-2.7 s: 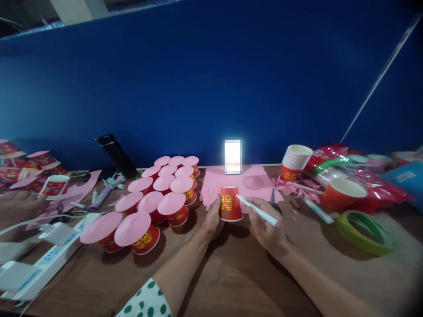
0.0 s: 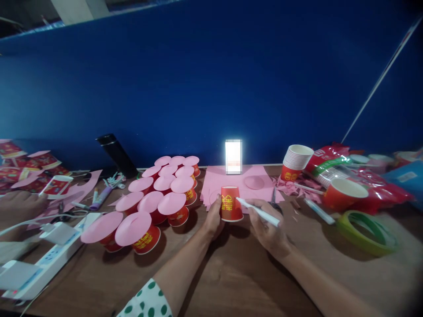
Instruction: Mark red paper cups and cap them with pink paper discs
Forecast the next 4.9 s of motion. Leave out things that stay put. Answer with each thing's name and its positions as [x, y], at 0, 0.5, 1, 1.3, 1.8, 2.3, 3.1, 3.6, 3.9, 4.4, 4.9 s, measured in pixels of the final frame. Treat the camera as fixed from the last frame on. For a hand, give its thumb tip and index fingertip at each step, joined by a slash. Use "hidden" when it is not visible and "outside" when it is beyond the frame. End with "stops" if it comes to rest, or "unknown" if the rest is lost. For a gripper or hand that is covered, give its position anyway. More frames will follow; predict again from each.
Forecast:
red paper cup with gold print: [231, 203] [232, 204] [231, 204] [231, 203] [231, 203] [231, 203] [226, 197] [228, 196] stops
right hand: [251, 209]/[247, 204] [252, 209]/[248, 204] [251, 209]/[247, 205] [251, 210]/[246, 207] [250, 211]/[245, 208] [252, 209]/[248, 207] [245, 212]/[239, 204] [247, 210]/[241, 202] [248, 210]/[242, 201] [250, 209]/[243, 199] [254, 205]/[249, 194]

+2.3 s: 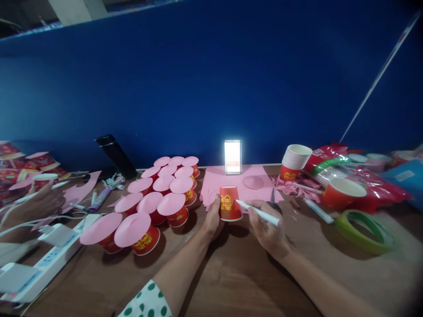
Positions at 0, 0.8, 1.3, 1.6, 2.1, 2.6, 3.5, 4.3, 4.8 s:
left hand: [220, 194]/[232, 195] [219, 194]/[228, 192] [222, 194]/[227, 193] [219, 194]/[227, 192] [223, 195]/[228, 195] [222, 196]/[229, 194] [229, 199]/[230, 195] stops
right hand: [252, 209]/[247, 207] [245, 212]/[238, 204] [246, 210]/[241, 202] [248, 210]/[241, 201] [249, 209]/[242, 199] [253, 205]/[249, 194] [250, 209]/[244, 199] stops

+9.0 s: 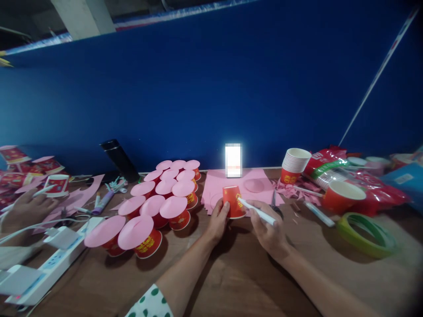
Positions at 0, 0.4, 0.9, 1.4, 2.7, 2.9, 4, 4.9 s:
red paper cup with gold print: [233, 202] [233, 201] [234, 202] [234, 202] [234, 202] [234, 202] [233, 201] [224, 196]
left hand: [228, 202]/[232, 197] [228, 202]/[232, 198] [229, 202]/[233, 198] [229, 202]/[232, 198] [229, 202]/[232, 198] [228, 202]/[232, 198] [228, 202]/[231, 197] [214, 196]/[224, 192]

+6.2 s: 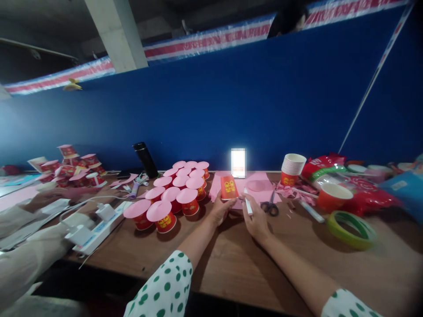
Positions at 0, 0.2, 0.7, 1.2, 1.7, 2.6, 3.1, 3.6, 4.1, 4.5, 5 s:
left hand: [236, 199]/[229, 187] [235, 199]/[226, 188] [232, 196]/[227, 186] [234, 198]/[230, 187] [234, 197]/[230, 188] [233, 196]/[231, 189] [233, 195]/[230, 188] [234, 195]/[231, 189] [235, 197]/[231, 190] [221, 188]/[230, 187] [223, 190]/[229, 189]

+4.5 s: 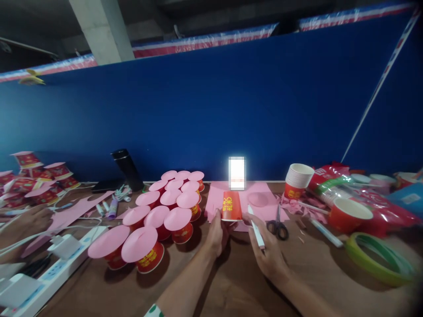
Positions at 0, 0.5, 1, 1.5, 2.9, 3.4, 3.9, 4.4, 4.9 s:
red paper cup with gold print: [231, 205] [230, 209] [229, 211] [227, 210] [229, 212] stops
white marker pen: [256, 227] [254, 229] [254, 229] [255, 225] [284, 252] [285, 245] [286, 239] [261, 234] [263, 238]
right hand: [251, 230]/[245, 216] [249, 232]/[242, 218] [249, 233]/[243, 218] [254, 232]/[249, 210] [281, 250]/[270, 217] unknown

